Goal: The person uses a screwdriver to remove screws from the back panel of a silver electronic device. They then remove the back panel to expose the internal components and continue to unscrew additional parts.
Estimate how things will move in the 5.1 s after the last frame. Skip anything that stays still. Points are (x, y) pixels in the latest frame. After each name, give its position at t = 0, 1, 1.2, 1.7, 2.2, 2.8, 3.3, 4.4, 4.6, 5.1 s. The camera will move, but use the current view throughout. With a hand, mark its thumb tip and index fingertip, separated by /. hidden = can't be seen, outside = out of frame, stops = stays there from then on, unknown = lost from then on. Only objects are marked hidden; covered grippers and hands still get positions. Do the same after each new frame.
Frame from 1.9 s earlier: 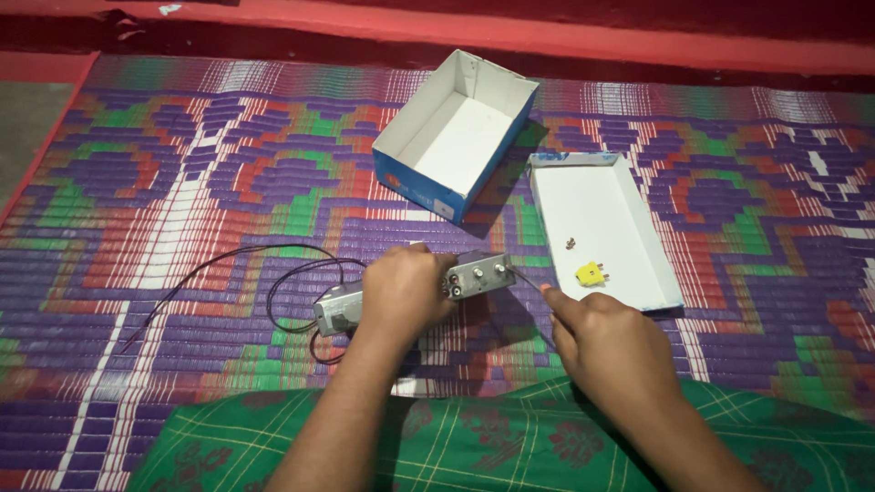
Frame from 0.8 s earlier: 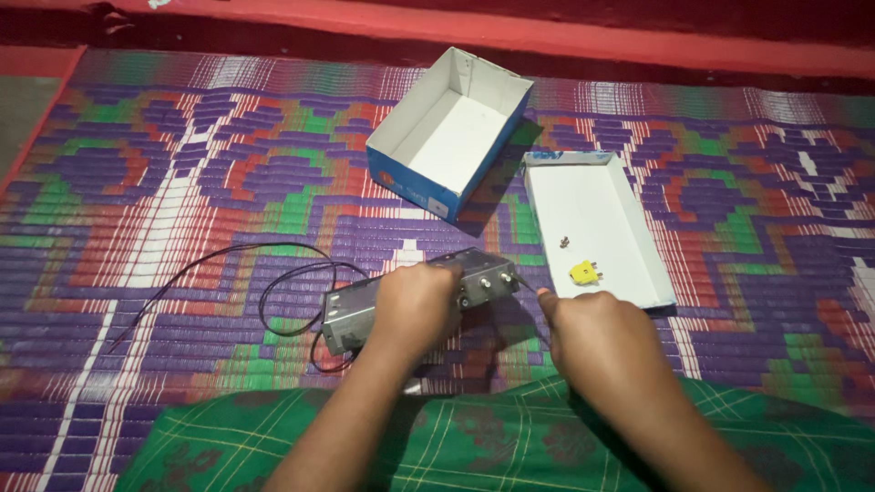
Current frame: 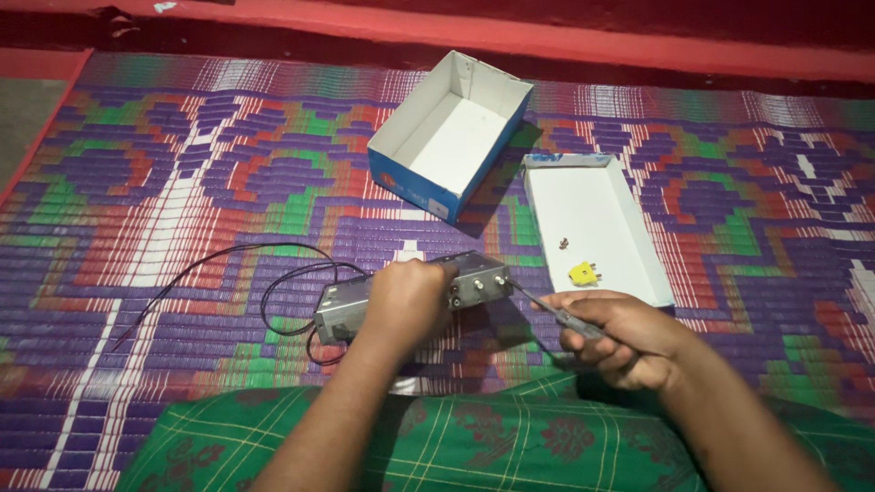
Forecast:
grey-handled screwdriver: (562, 317) (550, 293) (550, 293) (547, 291) (554, 297) (558, 289) (553, 276) (545, 276) stops
left hand: (439, 294)/(448, 279) (438, 297)/(452, 266) (438, 297)/(452, 266) (440, 295)/(447, 277) (436, 290)/(447, 276) (434, 290)/(448, 261) (436, 286)/(450, 263) stops
right hand: (570, 304)/(540, 304) (563, 320)/(552, 295) (563, 318)/(552, 294) (562, 319)/(555, 303) (558, 295)/(562, 321) (557, 300)/(558, 303) (589, 301)/(555, 272) (583, 303)/(548, 273) (586, 299)/(549, 272) (577, 307)/(548, 274)

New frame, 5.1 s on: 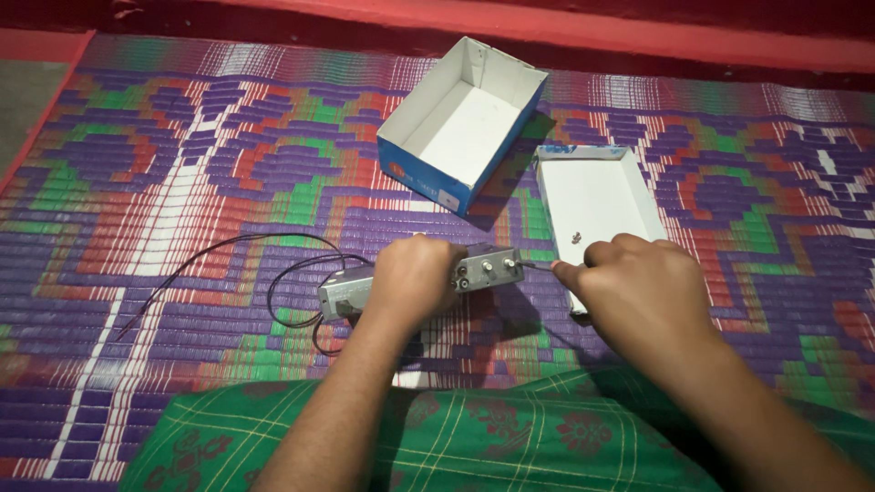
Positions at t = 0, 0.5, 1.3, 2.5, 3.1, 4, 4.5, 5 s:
grey-handled screwdriver: (554, 269) (531, 259) (553, 268) (558, 277) (553, 271) (551, 269) (542, 268) (546, 275)
right hand: (590, 302)/(560, 268) (553, 274)/(563, 277) (578, 294)/(561, 273) (580, 306)/(557, 270) (597, 293)/(559, 269) (580, 286)/(561, 270) (571, 277)/(569, 277) (583, 289)/(586, 295)

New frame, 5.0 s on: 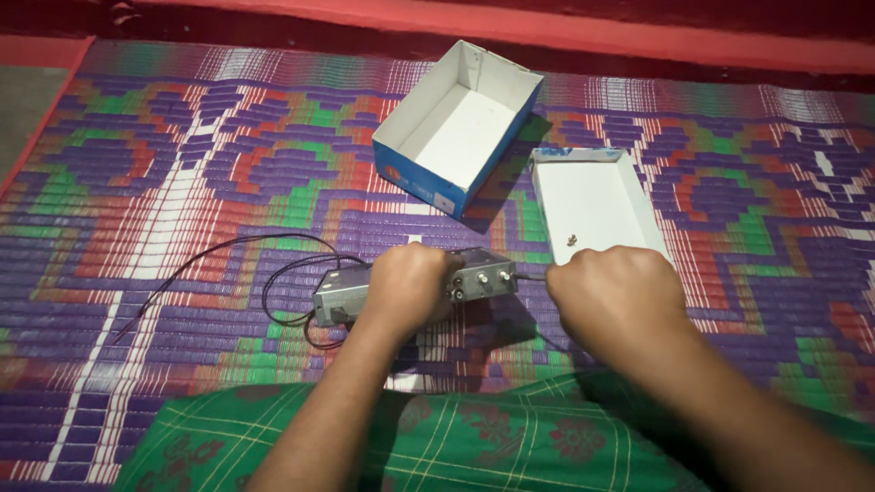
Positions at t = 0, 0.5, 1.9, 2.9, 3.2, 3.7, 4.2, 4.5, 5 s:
silver-grey electronic device with black cord: (414, 287) (414, 287) (416, 293) (403, 272) (394, 262) (403, 235) (415, 246) (405, 248) (388, 255)
grey-handled screwdriver: (543, 279) (551, 278) (541, 287) (566, 266) (534, 264) (507, 261) (492, 280) (465, 301) (449, 313)
left hand: (439, 293)/(456, 270) (442, 293)/(457, 262) (439, 291)/(455, 268) (433, 293)/(449, 257) (430, 302)/(440, 253) (433, 269)/(448, 218) (420, 293)/(392, 316) (384, 281)/(399, 275) (379, 269)/(377, 271)
right hand: (579, 293)/(582, 299) (575, 304)/(556, 282) (566, 321)/(563, 308) (568, 283)/(563, 261) (500, 302)/(514, 251) (470, 291)/(485, 256) (456, 299)/(471, 308) (435, 314)/(443, 317) (428, 323)/(424, 323)

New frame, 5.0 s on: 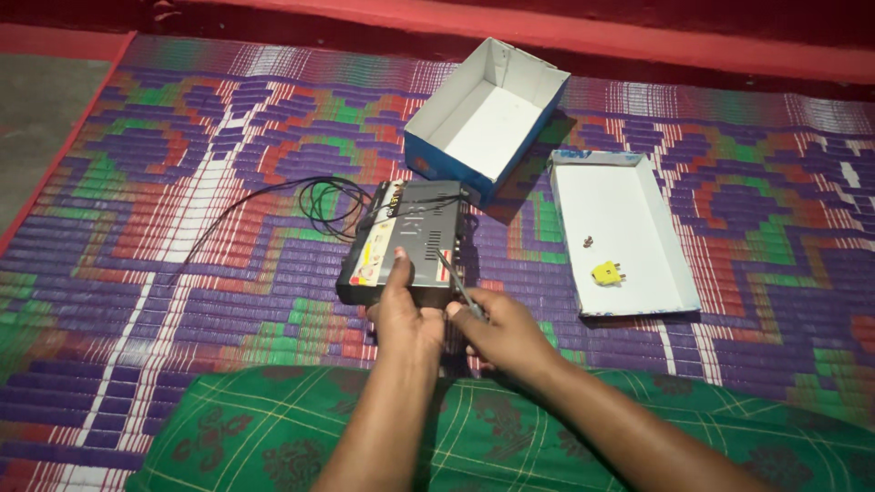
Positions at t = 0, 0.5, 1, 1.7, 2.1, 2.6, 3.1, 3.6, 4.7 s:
silver-grey electronic device with black cord: (410, 242) (421, 242) (431, 264) (433, 255) (438, 259) (439, 265) stops
grey-handled screwdriver: (470, 301) (485, 297) (494, 331) (449, 337) (454, 346) (457, 351) (461, 356) (461, 356) (453, 370)
left hand: (401, 255)/(399, 258) (384, 246)/(401, 242) (355, 292)/(390, 284) (352, 290)/(356, 273) (369, 292)/(381, 278) (373, 294)/(373, 287) (371, 289)/(380, 290) (377, 286)/(382, 295) (388, 288)/(381, 301)
right hand: (450, 309)/(444, 310) (469, 313)/(462, 292) (485, 352)/(476, 304) (481, 371)/(457, 335) (478, 377)/(460, 341) (477, 381)/(462, 350) (485, 393)/(469, 352) (487, 397)/(468, 354) (475, 405)/(462, 384)

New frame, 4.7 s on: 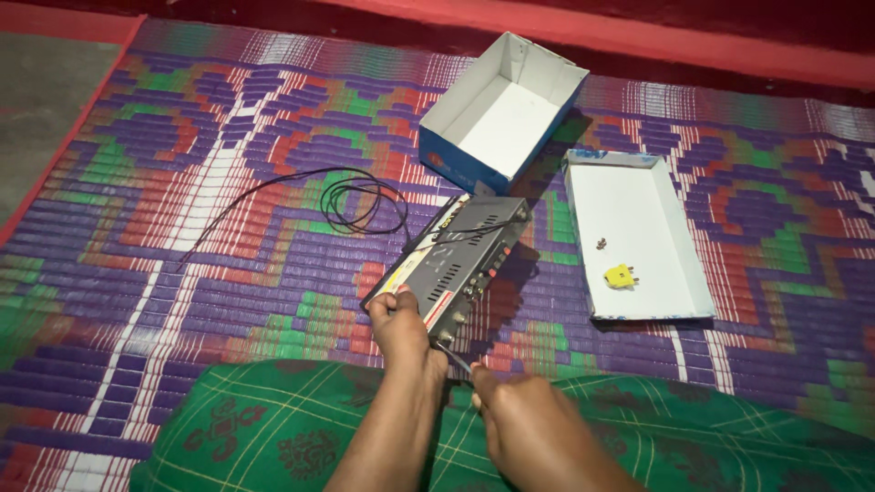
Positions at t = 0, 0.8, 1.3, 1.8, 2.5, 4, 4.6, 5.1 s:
silver-grey electronic device with black cord: (450, 265) (449, 263) (447, 255) (452, 252) (455, 247) stops
grey-handled screwdriver: (469, 369) (476, 374) (487, 362) (495, 350) (508, 343) (508, 348) (510, 340) (509, 341)
left hand: (402, 285)/(395, 297) (402, 285)/(395, 296) (403, 278)/(397, 290) (405, 272)/(396, 282) (409, 269)/(376, 278) (410, 270)/(387, 276) stops
right hand: (491, 405)/(477, 383) (476, 389)/(457, 376) (487, 374)/(465, 361) (507, 378)/(498, 336) (509, 367)/(508, 324) (514, 361)/(519, 357) (523, 357)/(519, 337) (519, 360)/(518, 340)

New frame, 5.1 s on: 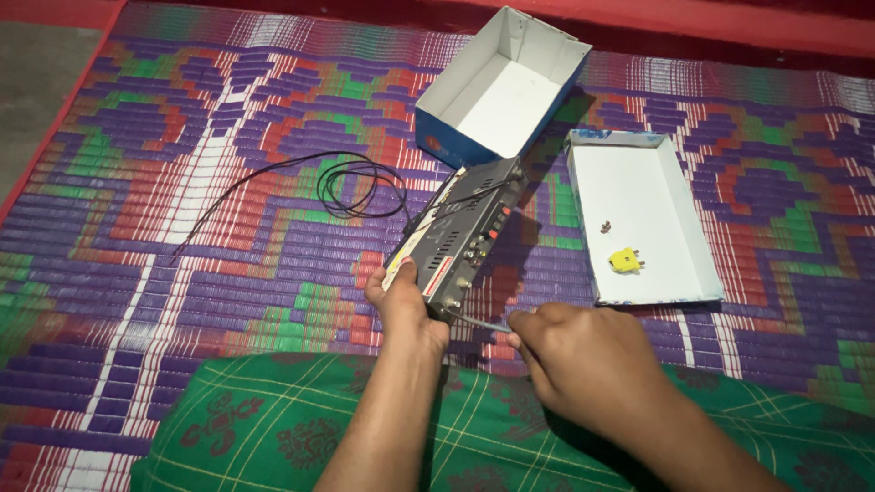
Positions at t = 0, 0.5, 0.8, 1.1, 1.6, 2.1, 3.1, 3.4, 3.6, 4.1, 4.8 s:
silver-grey electronic device with black cord: (458, 235) (456, 238) (455, 241) (454, 243) (452, 242) (455, 239) (449, 245) (448, 244) (454, 236) (511, 266) (517, 264)
grey-handled screwdriver: (507, 328) (486, 335) (482, 335) (482, 338) (485, 340) (483, 331) (462, 335) (469, 336) (475, 327) (537, 230) (510, 258)
left hand: (406, 260)/(385, 266) (399, 264)/(397, 271) (401, 266)/(397, 275) (402, 265)/(396, 275) (400, 265)/(396, 275) (408, 264)/(398, 273) (401, 265)/(393, 270) (402, 264)/(393, 271) (400, 264)/(396, 273) (444, 277)/(468, 277) (451, 257)/(437, 258)
right hand: (517, 348)/(516, 328) (517, 359)/(511, 342) (512, 357)/(507, 345) (488, 358)/(503, 352) (486, 347)/(501, 354) (515, 357)/(491, 327) (486, 361)/(465, 333) (481, 348)/(463, 327) (491, 345)/(469, 320) (530, 291)/(532, 219) (515, 290)/(514, 242)

